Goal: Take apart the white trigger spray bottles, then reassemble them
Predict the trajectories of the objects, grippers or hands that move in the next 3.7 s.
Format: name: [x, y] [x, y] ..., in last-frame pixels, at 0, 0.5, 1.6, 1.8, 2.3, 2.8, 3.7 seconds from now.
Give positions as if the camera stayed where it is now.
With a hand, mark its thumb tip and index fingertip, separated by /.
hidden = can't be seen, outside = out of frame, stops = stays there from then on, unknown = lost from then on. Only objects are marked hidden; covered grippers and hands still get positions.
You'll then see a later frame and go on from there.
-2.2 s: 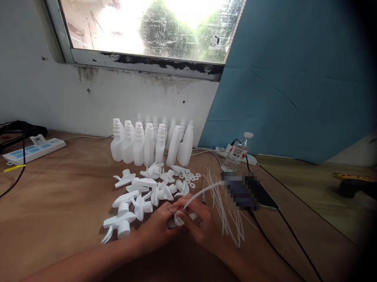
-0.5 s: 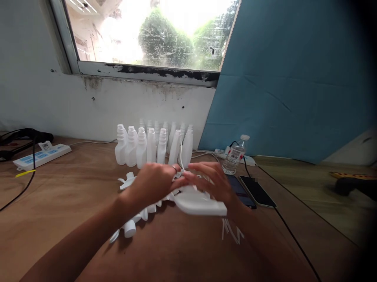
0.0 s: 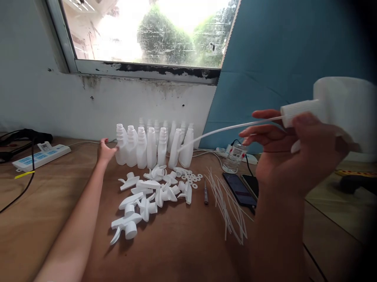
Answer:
white trigger spray head: [336, 110] [356, 114] [323, 119] [251, 128] [213, 140] [174, 153] [174, 161]
white plastic bottle: [121, 146] [118, 147] [157, 143] [181, 158] [193, 205] [173, 205] [167, 204]
thin white dip tube: [230, 128] [246, 131] [226, 125] hidden hidden hidden hidden
left hand: [119, 145]/[110, 138] [120, 153]/[116, 146] [144, 158]/[152, 137] [164, 177]/[171, 157] [197, 179]/[187, 169] [176, 159]/[178, 147] [174, 161]/[176, 160]
right hand: [289, 118]/[274, 127] [308, 124]/[296, 134] [290, 117]/[273, 115] [227, 132]/[219, 133] [196, 146]/[192, 151] [162, 174]/[167, 153] [171, 182]/[163, 160]

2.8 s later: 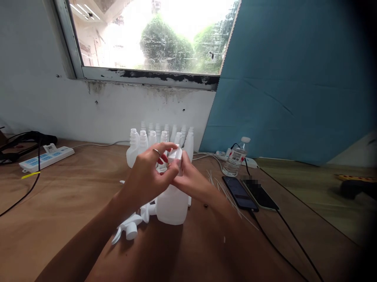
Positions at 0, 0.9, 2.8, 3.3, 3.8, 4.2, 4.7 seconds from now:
white trigger spray head: [175, 155] [175, 163] [183, 166] [185, 168] [102, 119] [58, 130] [69, 127]
white plastic bottle: [173, 200] [168, 198] [172, 205] [179, 210] [111, 152] [79, 155] [83, 154]
left hand: [176, 161]/[178, 150] [174, 163]/[176, 161] outside [173, 225]/[169, 210] [110, 162]/[101, 151] [86, 161]/[76, 163] [92, 167]/[84, 169]
right hand: [163, 175]/[168, 155] [172, 182]/[164, 162] [166, 175]/[173, 180] [167, 179]/[176, 181] [189, 190]/[188, 183] [192, 191]/[189, 191] [183, 202]/[186, 188]

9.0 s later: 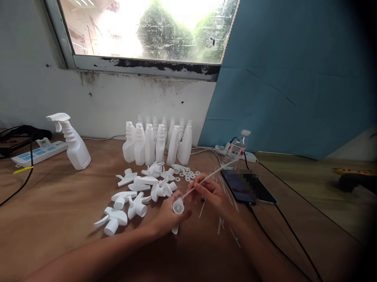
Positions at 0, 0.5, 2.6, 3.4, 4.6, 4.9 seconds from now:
left hand: [193, 211]/[184, 205] [190, 211]/[185, 205] [191, 207]/[184, 197] [184, 205]/[184, 193] [182, 198]/[186, 194] [182, 197]/[186, 195]
right hand: [197, 184]/[197, 186] [191, 193]/[192, 195] [183, 200]/[180, 203] [188, 202]/[179, 194] [185, 203]/[174, 198] [186, 206]/[177, 200]

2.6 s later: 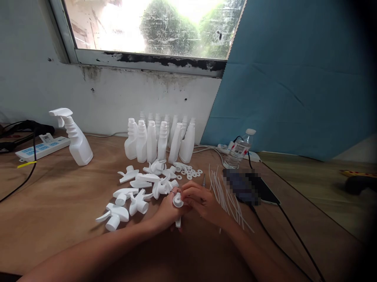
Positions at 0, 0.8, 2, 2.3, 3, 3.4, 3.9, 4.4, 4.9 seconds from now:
white trigger spray head: [178, 206] [185, 204] [187, 206] [187, 208] [188, 208] [188, 209] [186, 213] [178, 218] [182, 215]
left hand: [193, 206]/[186, 195] [187, 204]/[186, 191] [184, 196]/[188, 192] [185, 196]/[189, 194] [185, 196]/[189, 193] [186, 197]/[188, 195] [185, 199]/[188, 199] [185, 198]/[184, 205] [184, 197]/[182, 204]
right hand: [185, 199]/[182, 201] [190, 201]/[181, 192] [187, 202]/[176, 196] [188, 205]/[179, 198] [187, 201]/[179, 198] [187, 204]/[178, 197] [185, 206]/[180, 198] [181, 207]/[179, 202] [211, 189]/[217, 195]

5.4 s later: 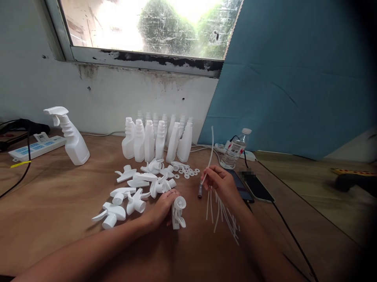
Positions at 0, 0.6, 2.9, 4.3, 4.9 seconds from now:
white trigger spray head: [178, 211] [178, 210] [173, 212] [357, 104] outside
white plastic bottle: [128, 140] [128, 140] [128, 140] [116, 130] [145, 142]
thin white dip tube: [211, 157] [207, 163] [200, 165] [240, 141] [242, 141]
left hand: [180, 194]/[180, 202] [179, 190]/[180, 199] [173, 181]/[180, 191] [106, 137]/[107, 126] [130, 151]/[134, 137]
right hand: [205, 168]/[205, 175] [187, 191]/[188, 191] [179, 205]/[167, 203] outside/[321, 111] outside

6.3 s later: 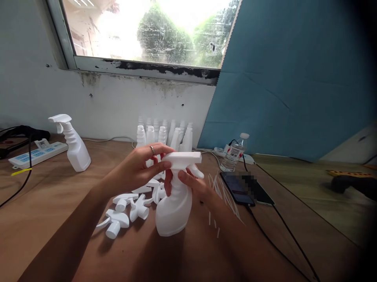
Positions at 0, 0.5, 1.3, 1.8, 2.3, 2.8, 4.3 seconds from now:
white trigger spray head: [184, 161] [172, 155] [174, 165] [175, 166] [175, 165] [175, 166] hidden
white plastic bottle: [174, 208] [168, 201] [166, 205] [168, 206] [168, 206] [168, 205] hidden
left hand: [172, 163]/[177, 159] [171, 154]/[171, 150] [168, 160]/[169, 158] [168, 161]/[170, 159] [169, 162]/[170, 160] [168, 161]/[169, 160] [196, 244]/[198, 245]
right hand: [178, 172]/[170, 182] [173, 169]/[168, 160] [171, 178]/[163, 179] [169, 178]/[163, 169] [170, 177]/[164, 164] [175, 177]/[165, 171] unknown

